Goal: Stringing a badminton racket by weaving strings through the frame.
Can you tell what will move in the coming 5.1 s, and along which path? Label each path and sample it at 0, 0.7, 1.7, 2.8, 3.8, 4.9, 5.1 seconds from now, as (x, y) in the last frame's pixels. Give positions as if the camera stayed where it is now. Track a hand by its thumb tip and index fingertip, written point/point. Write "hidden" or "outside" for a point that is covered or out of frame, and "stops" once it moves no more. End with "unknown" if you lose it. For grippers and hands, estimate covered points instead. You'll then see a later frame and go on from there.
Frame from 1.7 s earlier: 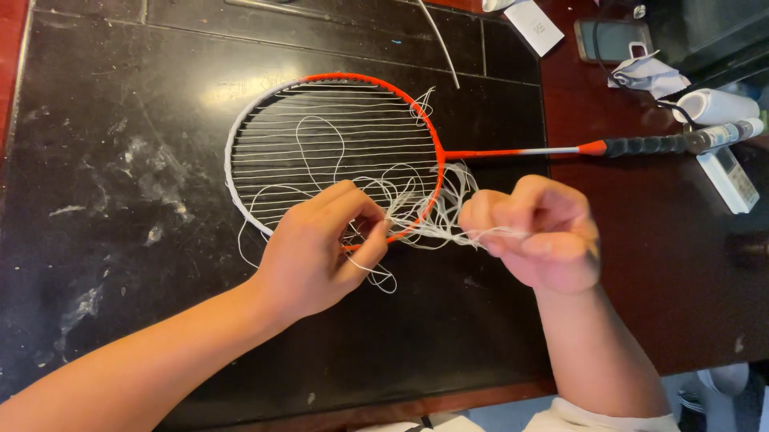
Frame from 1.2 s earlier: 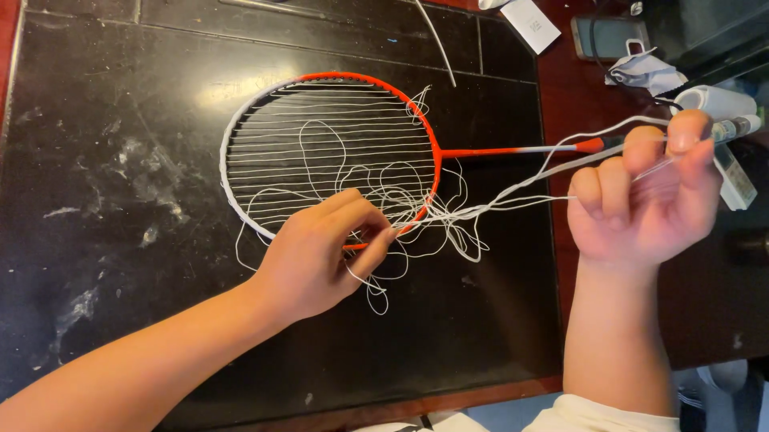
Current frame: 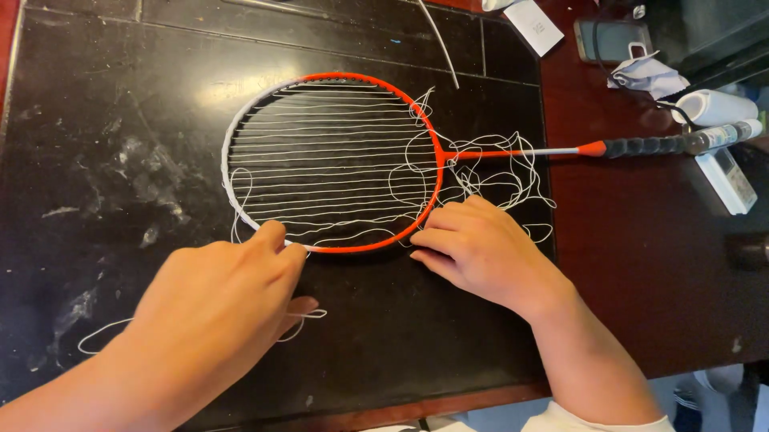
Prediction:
red and white badminton racket: (442, 156) (443, 154) (442, 157) (435, 158) (420, 174) stops
long white racket string: (481, 190) (484, 193) (484, 216) (465, 203) (438, 240) (455, 231) (456, 223)
left hand: (303, 314)/(269, 280) (285, 280)/(289, 265) (298, 300)/(287, 274) (208, 345)/(186, 341) (156, 373)/(127, 269) (397, 256)/(390, 247) (392, 252)/(386, 246)
right hand: (419, 260)/(423, 248) (407, 249)/(418, 247) (421, 268)/(427, 262) (395, 270)/(411, 247) (437, 251)/(434, 234) (751, 130)/(722, 112) outside

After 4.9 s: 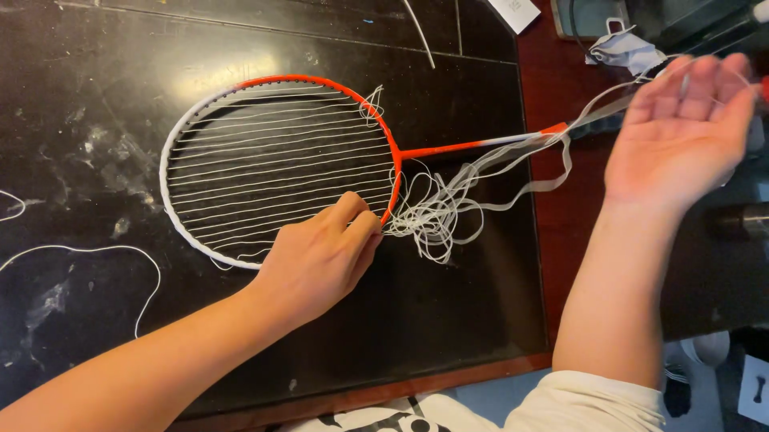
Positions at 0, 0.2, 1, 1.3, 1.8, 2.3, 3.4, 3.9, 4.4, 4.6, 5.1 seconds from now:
long white racket string: (437, 211) (440, 202) (423, 219) (442, 215) (460, 200) (475, 216) (487, 207) (491, 176) (462, 204) (437, 221) (460, 218)
left hand: (374, 240)/(367, 232) (369, 237)/(361, 231) (372, 247)/(376, 221) (367, 251)/(375, 230) (365, 255)/(368, 242) (381, 258)/(367, 247) (382, 249)/(372, 241) (381, 249)/(371, 241) (365, 262)/(395, 209) (368, 270)/(405, 217) (392, 253)/(388, 253)
right hand: (751, 93)/(721, 74) outside (421, 237)/(414, 215) (495, 180)/(497, 179) outside/(768, 97) (745, 131)/(749, 117) (467, 225)/(462, 217) (559, 127)/(559, 130) (540, 135)/(531, 156) (509, 157)/(497, 167) (517, 161)/(512, 168)

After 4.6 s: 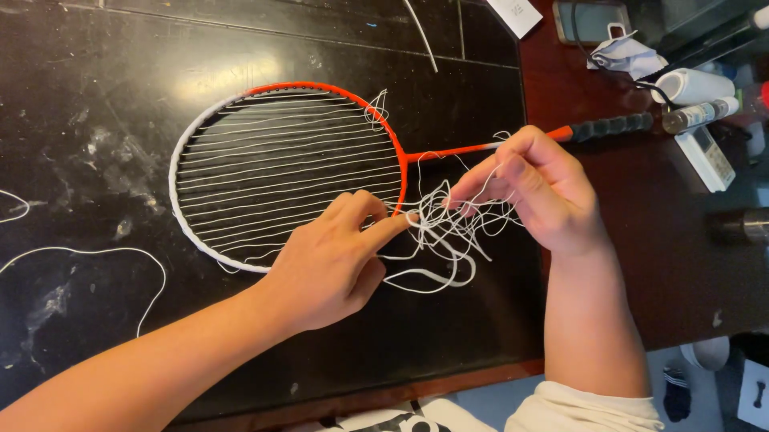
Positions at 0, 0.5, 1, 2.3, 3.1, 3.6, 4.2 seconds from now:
long white racket string: (442, 223) (465, 221) (444, 227) (430, 241) (427, 242) (420, 243) (425, 237)
left hand: (372, 271)/(410, 219) (397, 255)/(392, 254) (407, 259)/(406, 257) (399, 238)/(405, 240) (397, 239)/(400, 241) (401, 242)/(402, 246) (395, 234)/(393, 238)
right hand: (516, 160)/(502, 171) (523, 165)/(518, 171) (465, 196)/(468, 200) (428, 242)/(420, 224) (448, 226)/(451, 216) (435, 232)/(432, 218) (473, 235)/(471, 208)

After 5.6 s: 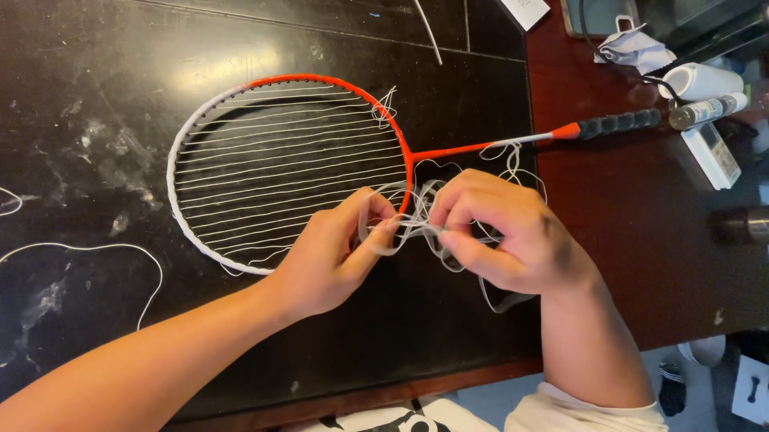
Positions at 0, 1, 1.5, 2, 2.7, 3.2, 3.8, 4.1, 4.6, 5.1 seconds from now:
long white racket string: (421, 222) (475, 214) (453, 208) (471, 219) (439, 217) (425, 228) (420, 231) (421, 221) (408, 225) (415, 221)
left hand: (392, 225)/(390, 225) (391, 230)/(387, 230) (389, 229)/(385, 229) (384, 213)/(380, 216) (385, 222)/(381, 222) (403, 242)/(404, 210) (399, 242)/(397, 235) (390, 235)/(385, 230) (397, 244)/(392, 236) (387, 236)/(383, 230)
right hand: (448, 242)/(460, 236) (521, 168)/(518, 159) (764, 100)/(733, 76) outside (449, 219)/(446, 200) (439, 230)/(441, 219) (433, 242)/(434, 229) (448, 230)/(453, 220) (413, 248)/(418, 238) (451, 213)/(452, 213)

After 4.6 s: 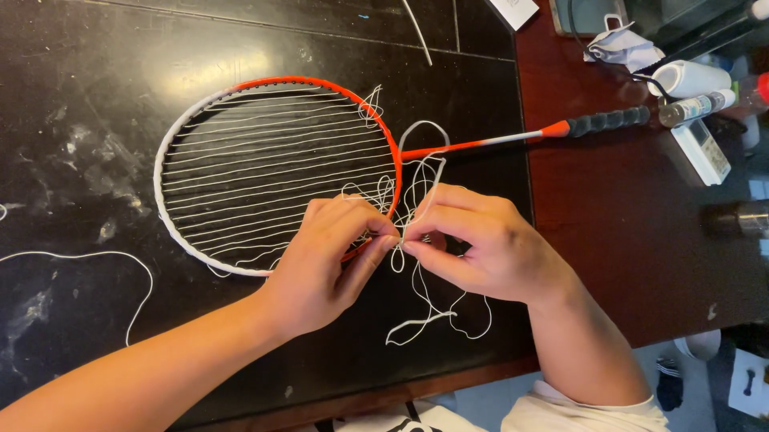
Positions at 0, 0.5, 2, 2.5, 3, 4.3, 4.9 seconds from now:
long white racket string: (404, 228) (411, 223) (402, 227) (484, 181) (444, 216) (471, 196) (469, 199)
left hand: (392, 247)/(388, 239) (383, 239)/(378, 233) (362, 212)/(361, 215) (386, 238)/(386, 226) (370, 261)/(378, 240) (76, 335)/(77, 346) outside/(16, 343)
right hand: (409, 251)/(413, 241) (446, 215)/(447, 215) (435, 238)/(433, 233) (721, 96)/(707, 95) (477, 204)/(475, 177) (389, 269)/(370, 235) (389, 253)/(366, 234)

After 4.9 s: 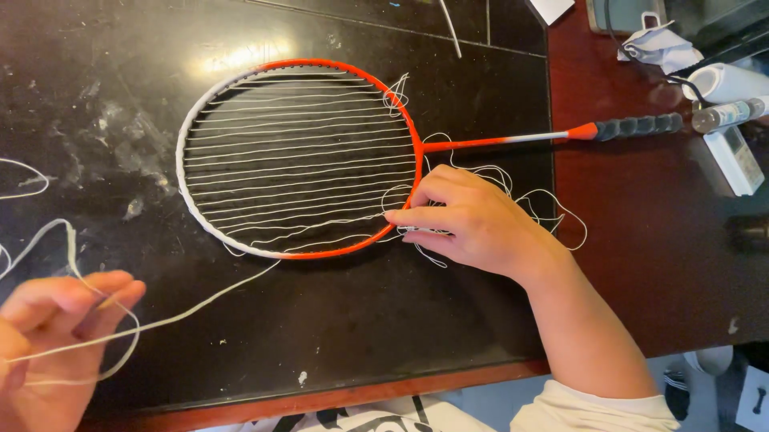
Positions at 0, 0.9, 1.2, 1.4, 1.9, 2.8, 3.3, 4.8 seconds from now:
long white racket string: (493, 192) (459, 232) (462, 235) (460, 238) (432, 238) (464, 285) (459, 266) (450, 278)
left hand: (22, 327)/(48, 307) (268, 286)/(245, 252) (267, 287)/(246, 258) (268, 287)/(248, 260) (268, 301)/(238, 252) (414, 270)/(398, 264) (417, 251)/(410, 241) (410, 254)/(420, 239)
right hand: (410, 241)/(389, 220) (491, 222)/(488, 214) (533, 191)/(530, 193) (556, 178)/(549, 172) (451, 239)/(438, 210) (458, 280)/(449, 263) (467, 229)/(454, 225) (446, 255)/(439, 222)

